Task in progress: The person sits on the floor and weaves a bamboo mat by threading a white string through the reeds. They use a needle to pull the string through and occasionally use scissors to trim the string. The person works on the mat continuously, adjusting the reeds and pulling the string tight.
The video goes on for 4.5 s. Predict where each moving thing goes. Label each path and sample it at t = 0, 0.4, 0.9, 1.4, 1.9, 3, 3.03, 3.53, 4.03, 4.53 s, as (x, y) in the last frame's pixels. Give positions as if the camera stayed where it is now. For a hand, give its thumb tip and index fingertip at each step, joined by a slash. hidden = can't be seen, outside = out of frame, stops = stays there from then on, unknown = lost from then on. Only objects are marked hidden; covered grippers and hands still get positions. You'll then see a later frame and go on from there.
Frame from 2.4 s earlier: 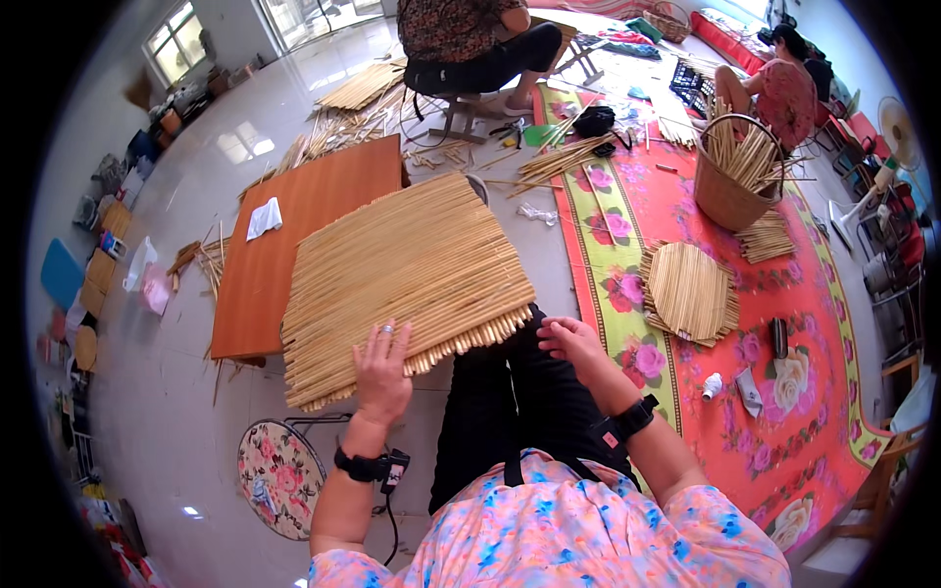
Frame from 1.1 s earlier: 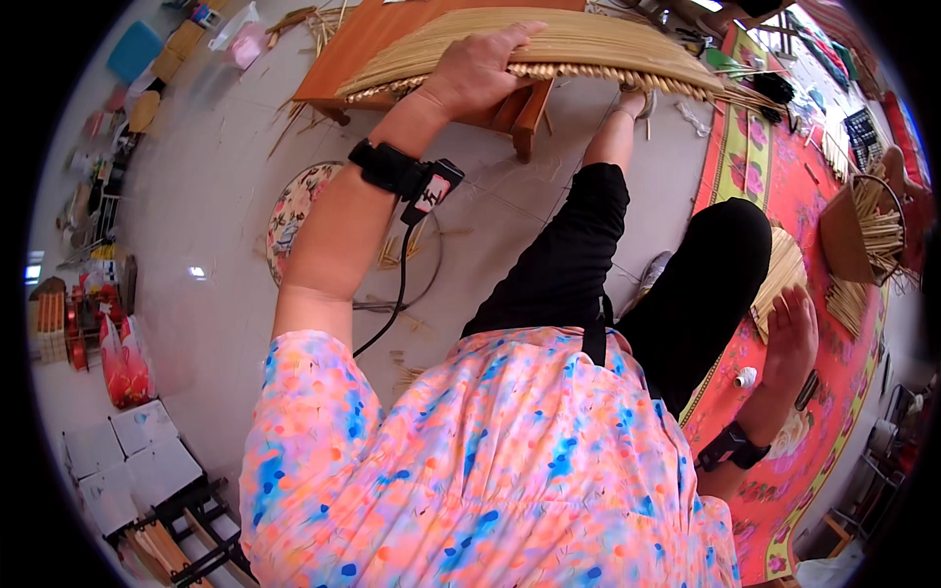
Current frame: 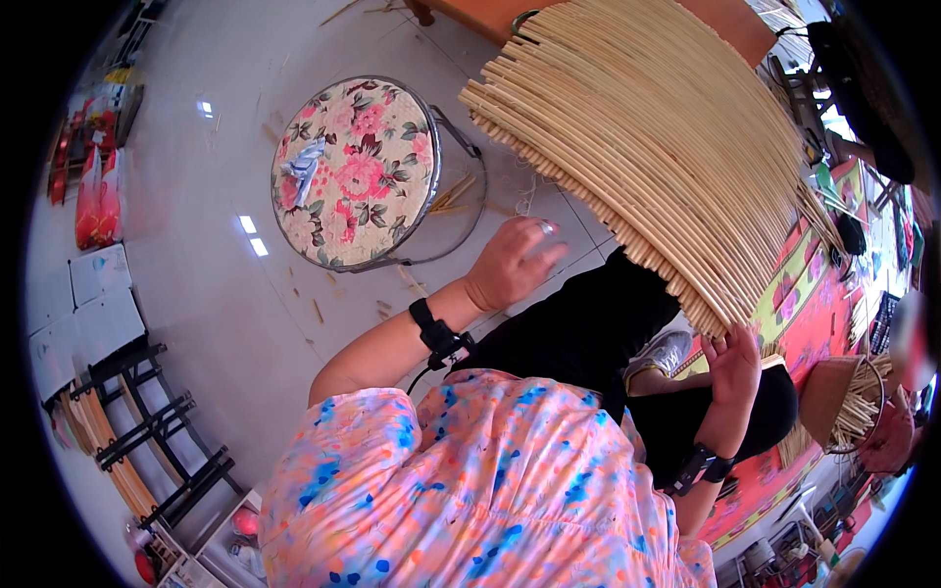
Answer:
looped thick white cord: (525, 197) (525, 197) (525, 197) (525, 197) hidden (537, 275) (540, 278) (549, 306) (483, 268) (129, 123)
left hand: (546, 260)/(563, 242) (517, 202)/(515, 194) (529, 197)/(529, 193) (475, 279)/(474, 274) (518, 197)/(514, 186) (519, 251)/(524, 257) (521, 254)/(527, 260) (534, 280)/(537, 292) (423, 244)/(427, 256) unknown
right hand: (741, 326)/(738, 316) (746, 333)/(736, 320) (741, 337)/(736, 320) (736, 349)/(737, 332) (746, 356)/(745, 338) (717, 360)/(713, 340) (718, 362)/(714, 343) (708, 370)/(701, 355) (703, 366)/(695, 352) (703, 358)/(696, 343)

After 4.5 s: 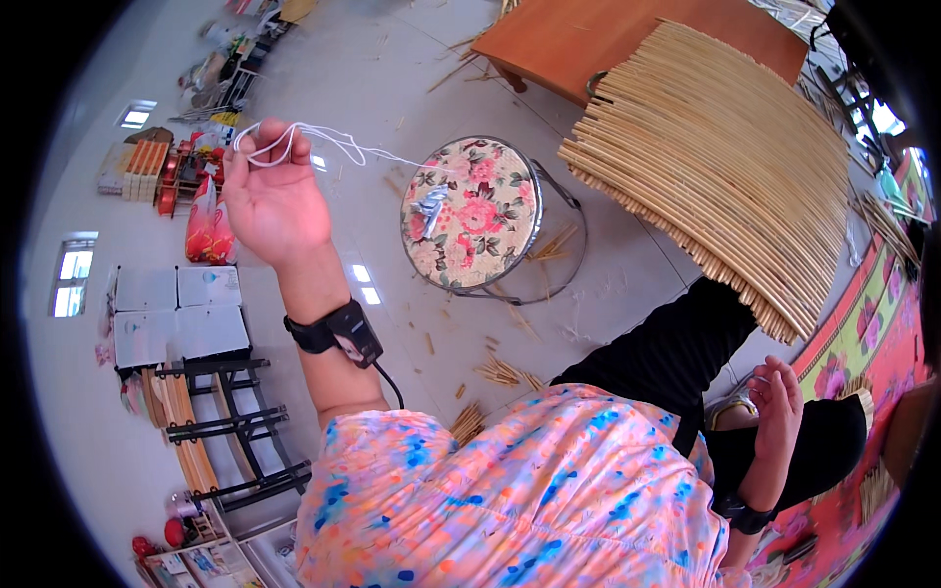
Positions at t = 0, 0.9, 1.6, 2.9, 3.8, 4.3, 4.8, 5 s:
looped thick white cord: (306, 144) (467, 201) stops
thin white string scrap: (609, 288) (609, 288) (609, 288) (566, 327) (558, 304) hidden hidden hidden
left hand: (238, 158)/(251, 145) (431, 191)/(426, 189) (589, 306)/(584, 299) (545, 328)/(544, 322) (557, 275)/(557, 252) (573, 241)/(566, 226) (576, 296)/(580, 264) (579, 307)/(586, 276)
right hand: (777, 371)/(770, 358) (775, 381)/(770, 369) (783, 389)/(776, 378) (776, 391)/(767, 381) stops

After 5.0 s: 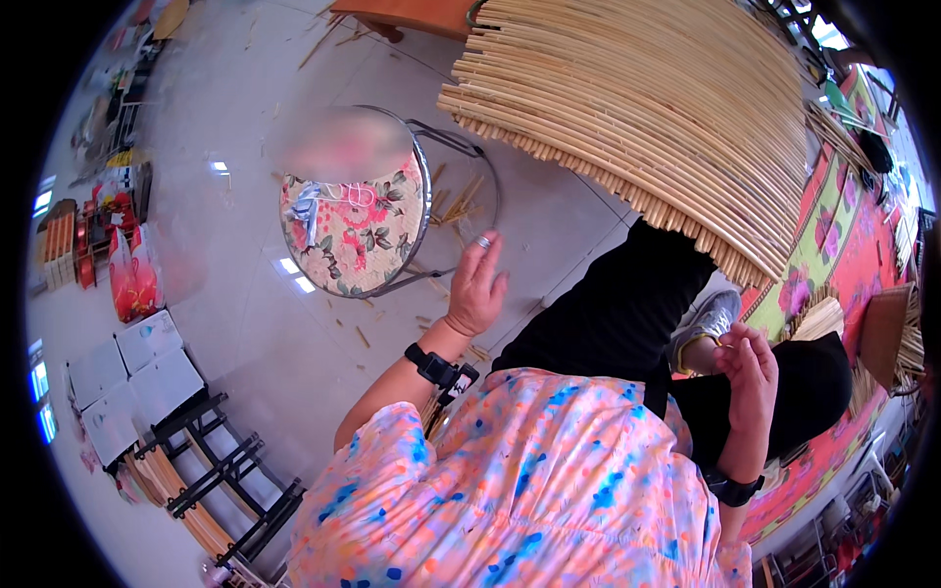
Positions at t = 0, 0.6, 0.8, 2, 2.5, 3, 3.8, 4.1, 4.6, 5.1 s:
left hand: (503, 274)/(503, 239) (476, 243)/(479, 215) (532, 217)/(532, 170) unknown
right hand: (746, 339)/(736, 327) (757, 362)/(748, 349) (865, 435)/(865, 419) unknown

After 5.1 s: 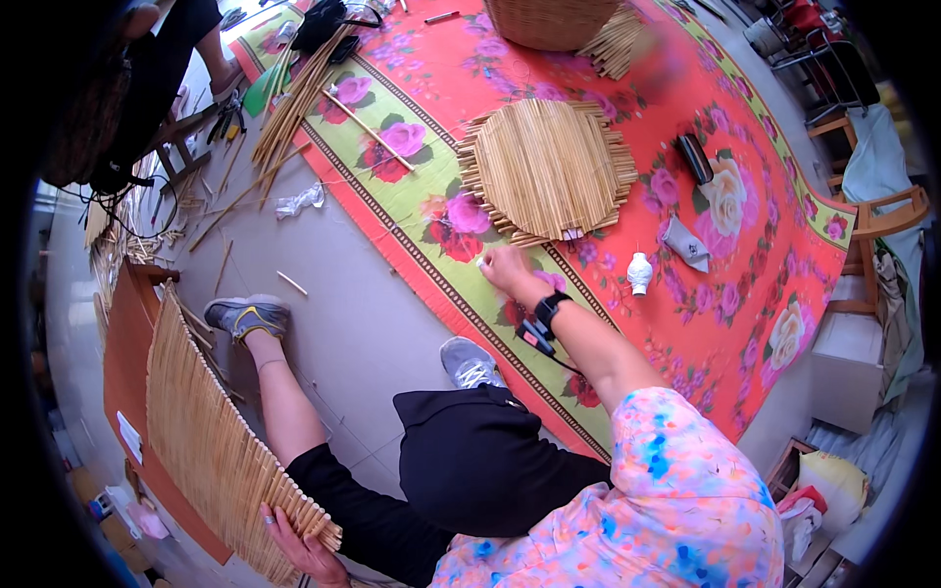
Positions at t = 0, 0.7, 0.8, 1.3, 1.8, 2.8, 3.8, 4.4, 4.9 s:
small ball of white string: (481, 262) (539, 242) (553, 246) (519, 362) hidden hidden (618, 300) stops
right hand: (490, 263)/(491, 262) (533, 272)/(522, 266) (541, 304)/(520, 293) outside (668, 184)/(631, 188) outside (848, 85)/(863, 114) outside outside

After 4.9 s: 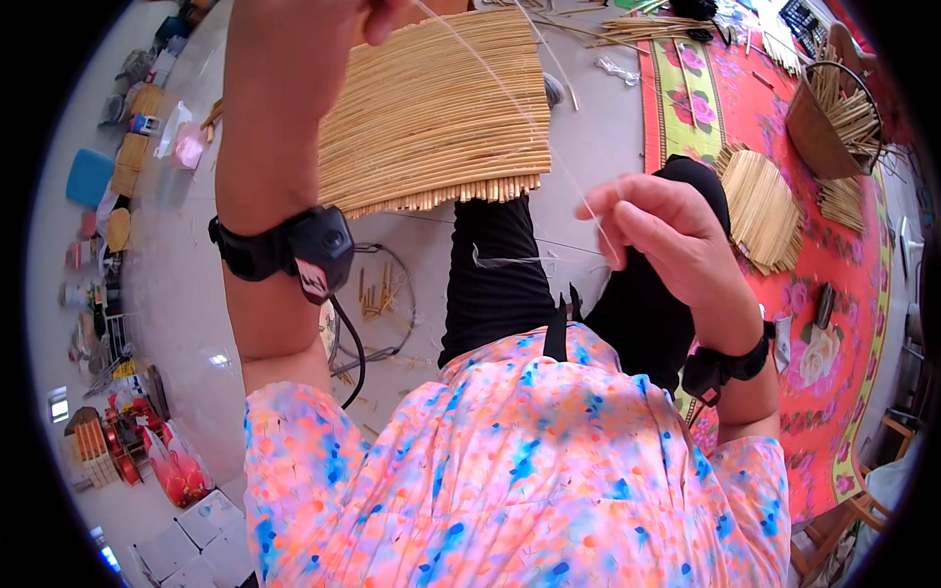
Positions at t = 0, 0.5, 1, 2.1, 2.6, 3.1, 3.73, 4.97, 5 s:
small ball of white string: (732, 320) (732, 320) (732, 320) (732, 320) (732, 320) (733, 321) (787, 223) (603, 210) (605, 208)
left hand: outside (239, 24)/(242, 30) (286, 41)/(287, 48) (465, 75)/(470, 79) (474, 94)/(475, 98) (454, 113)/(453, 120) (640, 191)/(657, 180) (590, 247)/(598, 226) (588, 244)/(594, 223)
right hand: (620, 206)/(586, 216) (733, 222)/(715, 244) (819, 180)/(816, 165) (776, 329)/(777, 330) (684, 406)/(687, 401) (707, 322)/(721, 318) (754, 241)/(754, 214) (612, 229)/(591, 212) (614, 230)/(593, 212)

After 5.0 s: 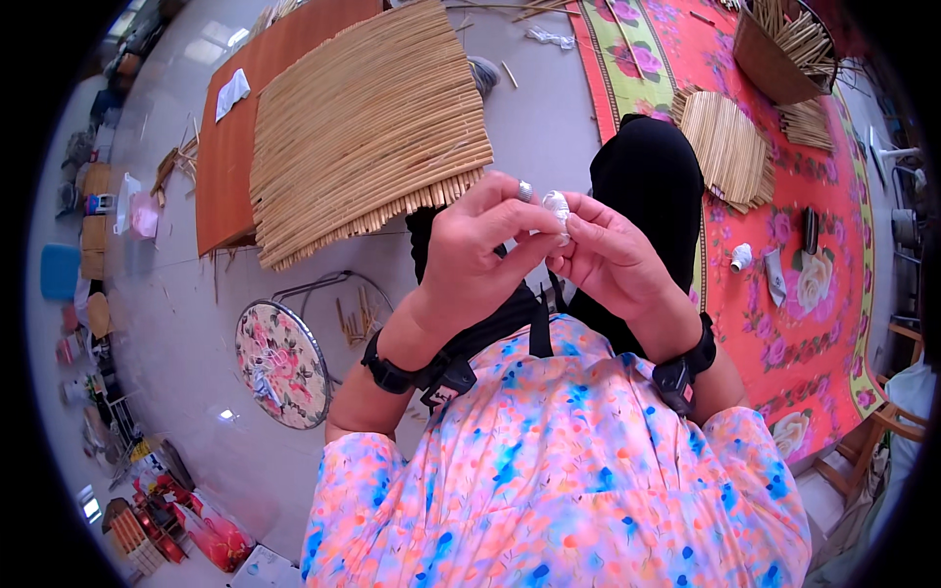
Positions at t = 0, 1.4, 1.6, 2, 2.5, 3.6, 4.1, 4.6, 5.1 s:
small ball of white string: (556, 209) (696, 166) (732, 156) (805, 161) (806, 178) (782, 170) (806, 167) (831, 190) (815, 191)
left hand: (549, 238)/(550, 216) (148, 249)/(160, 241) (132, 274)/(139, 265) (144, 267)/(153, 260) (168, 237)/(175, 232) (462, 60)/(488, 74) (179, 147)/(190, 138) (191, 158)/(184, 150) (705, 192)/(709, 123)
right hand: (575, 215)/(547, 200) (688, 174)/(666, 142) (722, 165)/(702, 130) (797, 169)/(792, 151) (799, 181)/(793, 165) (764, 166)/(747, 139) (798, 170)/(786, 149) (826, 193)/(817, 174) (776, 181)/(771, 156)

